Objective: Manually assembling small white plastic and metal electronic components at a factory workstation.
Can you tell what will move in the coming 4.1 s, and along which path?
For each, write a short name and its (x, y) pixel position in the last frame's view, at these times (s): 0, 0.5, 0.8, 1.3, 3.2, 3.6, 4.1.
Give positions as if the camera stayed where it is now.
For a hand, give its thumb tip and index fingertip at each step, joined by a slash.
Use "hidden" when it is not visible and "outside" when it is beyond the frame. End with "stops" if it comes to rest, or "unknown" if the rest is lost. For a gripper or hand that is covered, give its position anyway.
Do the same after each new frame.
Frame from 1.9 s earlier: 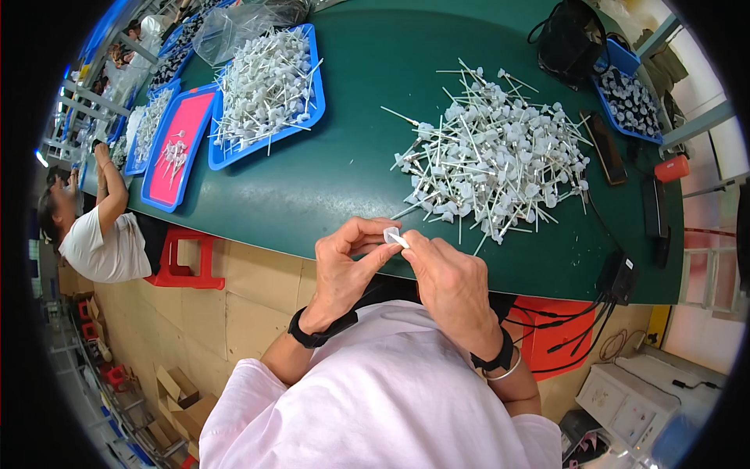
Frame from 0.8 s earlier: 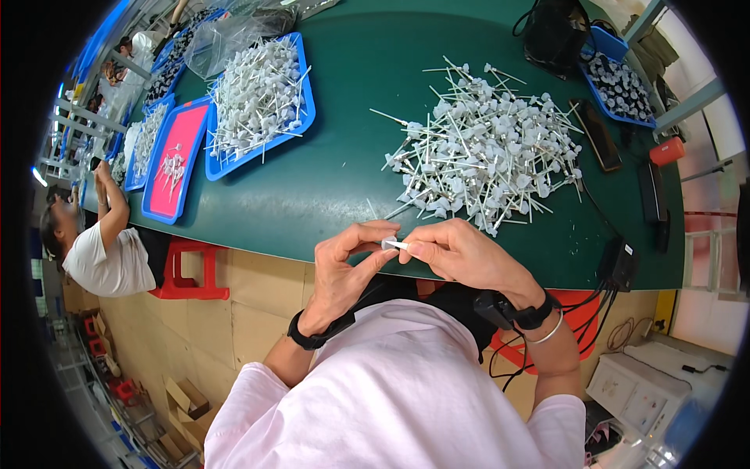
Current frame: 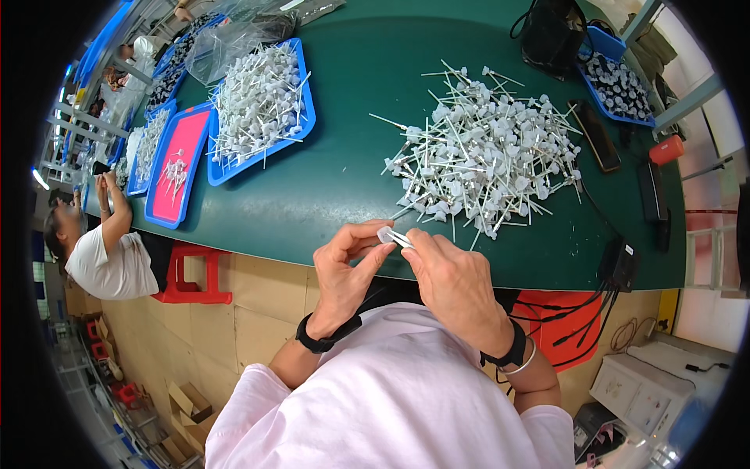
white-tipped tweezers: (404, 242) (403, 242) (403, 241) (403, 242) (418, 250) (423, 245) (460, 260)
left hand: (388, 248)/(382, 231) (389, 245)/(383, 227) (388, 247)/(384, 227) (390, 248)/(384, 228) (386, 241)/(385, 234) (385, 236)/(390, 228) (370, 231)/(375, 229)
right hand: (405, 254)/(417, 244) (402, 254)/(414, 244) (404, 253)/(415, 241) (408, 255)/(414, 237) (425, 257)/(430, 254) (427, 252)/(431, 248) (442, 268)/(441, 255)

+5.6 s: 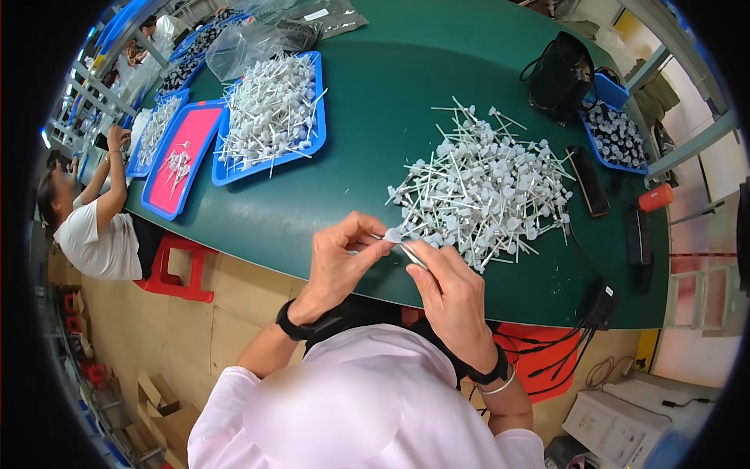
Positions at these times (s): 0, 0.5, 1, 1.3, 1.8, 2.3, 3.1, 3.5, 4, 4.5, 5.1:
white-tipped tweezers: (414, 257) (409, 264) (406, 267) (406, 266) (405, 263) (407, 264) (407, 264) (406, 266) (406, 267) (412, 275) (415, 281)
white plastic component with long stem: (393, 236) (393, 257) (394, 256) (394, 256) (396, 256) (397, 257) (397, 256) (397, 258) (398, 260) (398, 267) (398, 269)
left hand: (386, 244)/(383, 233) (388, 269)/(390, 253) (389, 268)/(392, 250) (390, 268)/(392, 251) (392, 269)/(394, 250) (393, 268)/(394, 251) (394, 267)/(393, 251) (395, 270)/(393, 252) (395, 271)/(396, 254) (395, 277)/(399, 259) (394, 279)/(398, 261)
right hand: (411, 268)/(412, 242) (410, 274)/(412, 254) (408, 280)/(413, 265) (409, 278)/(413, 263) (409, 278)/(412, 254) (412, 280)/(414, 254) (412, 280)/(414, 256) (417, 284)/(413, 256) (416, 284)/(411, 260) (415, 275)/(411, 281) (418, 273)/(406, 297)

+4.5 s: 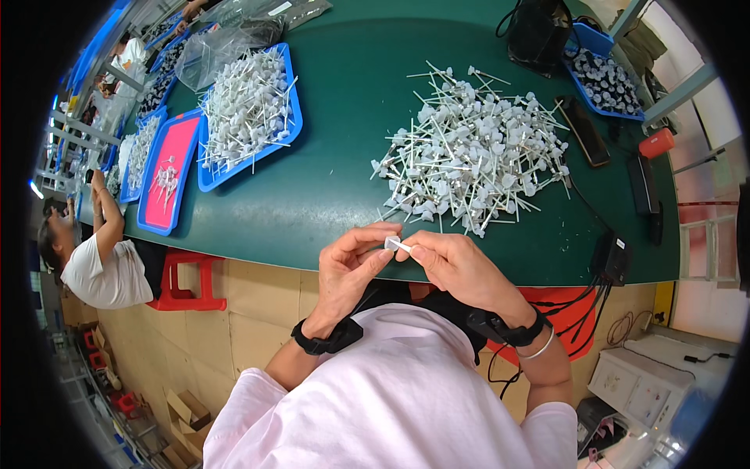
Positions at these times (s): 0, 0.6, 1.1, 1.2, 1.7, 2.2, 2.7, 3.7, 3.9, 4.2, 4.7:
white-tipped tweezers: (407, 249) (410, 254) (411, 248) (410, 246) (407, 241) (406, 242) (408, 247) (422, 273) (426, 273) (421, 274) (409, 234)
white plastic component with long stem: (391, 243) (391, 245) (387, 235) (388, 236) (388, 237) (389, 237) (389, 241) (383, 242) (381, 240) (375, 239) (384, 230)
left hand: (390, 254)/(391, 234) (389, 256)/(390, 236) (385, 248)/(382, 228) (386, 248)/(383, 228) (386, 250)/(384, 231) (387, 250)/(384, 233) (388, 253)/(385, 235) (383, 244)/(378, 236) (383, 241)/(375, 235) (379, 240)/(370, 236) (381, 240)/(380, 223)
right hand: (410, 249)/(407, 256) (411, 246)/(403, 273) (415, 255)/(417, 251) (413, 255)/(417, 248) (409, 253)/(415, 243) (411, 253)/(415, 244) (411, 248)/(409, 260) (424, 256)/(405, 275) (427, 260)/(411, 275) (421, 259)/(405, 274) (413, 245)/(416, 228)

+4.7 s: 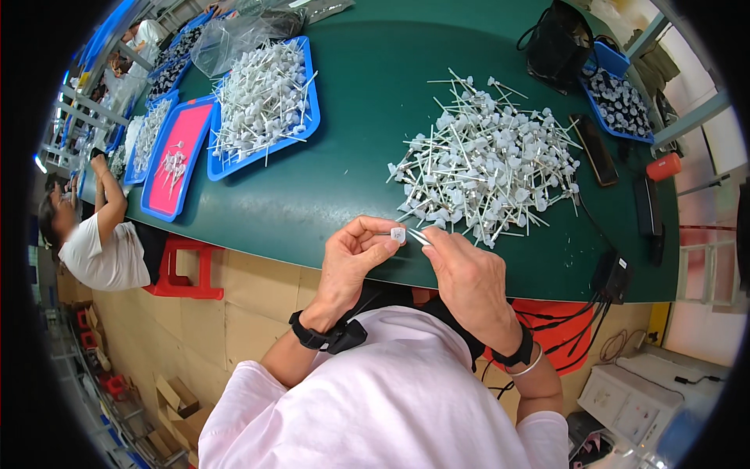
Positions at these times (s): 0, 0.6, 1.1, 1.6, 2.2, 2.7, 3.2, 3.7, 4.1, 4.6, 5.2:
white-tipped tweezers: (423, 240) (409, 242) (421, 248) (417, 251) (422, 263) (504, 303) (470, 288) (447, 278) (418, 240) (410, 247) (411, 247)
white plastic component with long stem: (397, 234) (396, 240) (383, 231) (377, 231) (217, 144) hidden hidden hidden hidden hidden hidden
white plastic component with long stem: hidden hidden hidden hidden hidden hidden hidden hidden (401, 219) (398, 235) (396, 241)
left hand: (394, 244)/(393, 227) (390, 246)/(390, 230) (377, 234)/(383, 221) (375, 230)/(378, 226) (226, 138)/(227, 135) (287, 146)/(288, 136) (400, 151)/(396, 148) (405, 151)/(394, 151) (395, 232)/(394, 220) (396, 247)/(400, 235) (399, 251)/(392, 235)
right hand: (426, 252)/(430, 235) (424, 258)/(423, 243) (422, 259)/(428, 244) (418, 262)/(425, 247) (427, 269)/(427, 258) (457, 334)/(428, 298) (524, 463)/outside (430, 290)/(429, 265) (421, 256)/(419, 226) (414, 260)/(413, 236) (414, 261)/(419, 242)

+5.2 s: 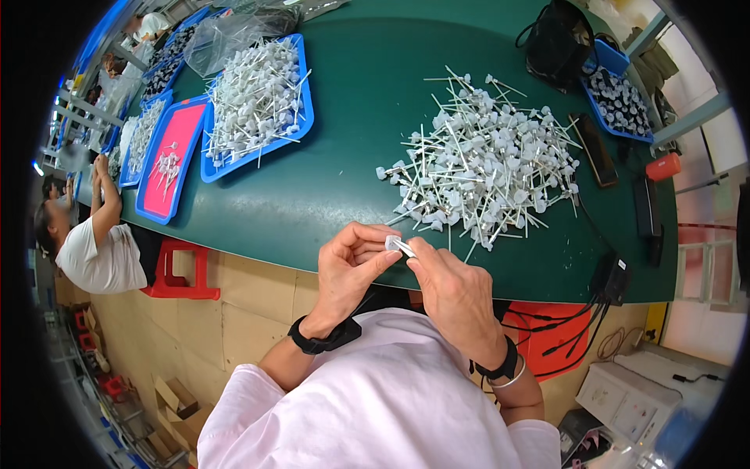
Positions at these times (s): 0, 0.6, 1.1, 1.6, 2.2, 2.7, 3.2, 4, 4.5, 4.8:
right hand: (411, 265)/(416, 245) (410, 263)/(414, 242) (413, 266)/(417, 249) (414, 267)/(420, 254) (416, 262)/(409, 271) (418, 258)/(404, 288) (418, 270)/(425, 259) stops

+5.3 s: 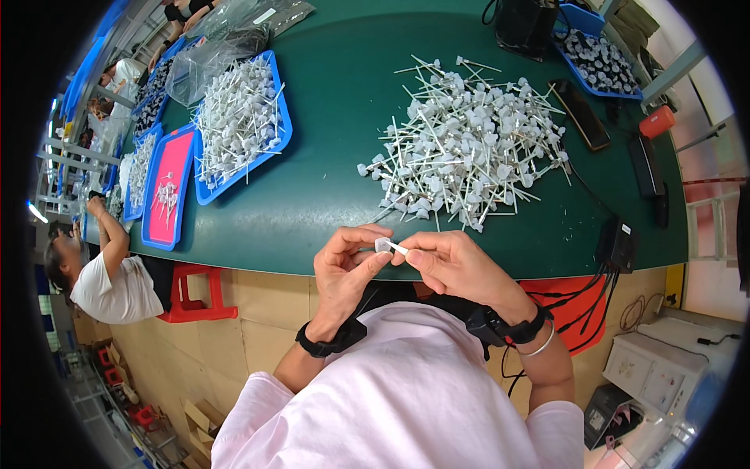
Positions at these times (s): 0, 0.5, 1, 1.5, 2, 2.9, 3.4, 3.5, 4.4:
white-tipped tweezers: (402, 250) (405, 254) (404, 255) (404, 256) (404, 259) (417, 252) (392, 247) (393, 247) (398, 246)
white plastic component with long stem: (383, 245) (385, 247) (385, 248) (384, 249) (383, 250) (370, 235) (374, 233) (375, 234) (380, 238)
left hand: (387, 256)/(378, 237) (389, 258)/(379, 241) (389, 259)/(380, 244) (388, 260)/(380, 244) (387, 261)/(377, 246) (370, 240)/(372, 226) (374, 246)/(370, 227) (376, 247)/(370, 228) (382, 250)/(376, 233)
right hand: (406, 254)/(397, 266) (411, 250)/(399, 273) (410, 256)/(400, 273) (409, 257)/(399, 276) (409, 256)/(399, 280) (418, 260)/(415, 257) (393, 252)/(393, 257) stops

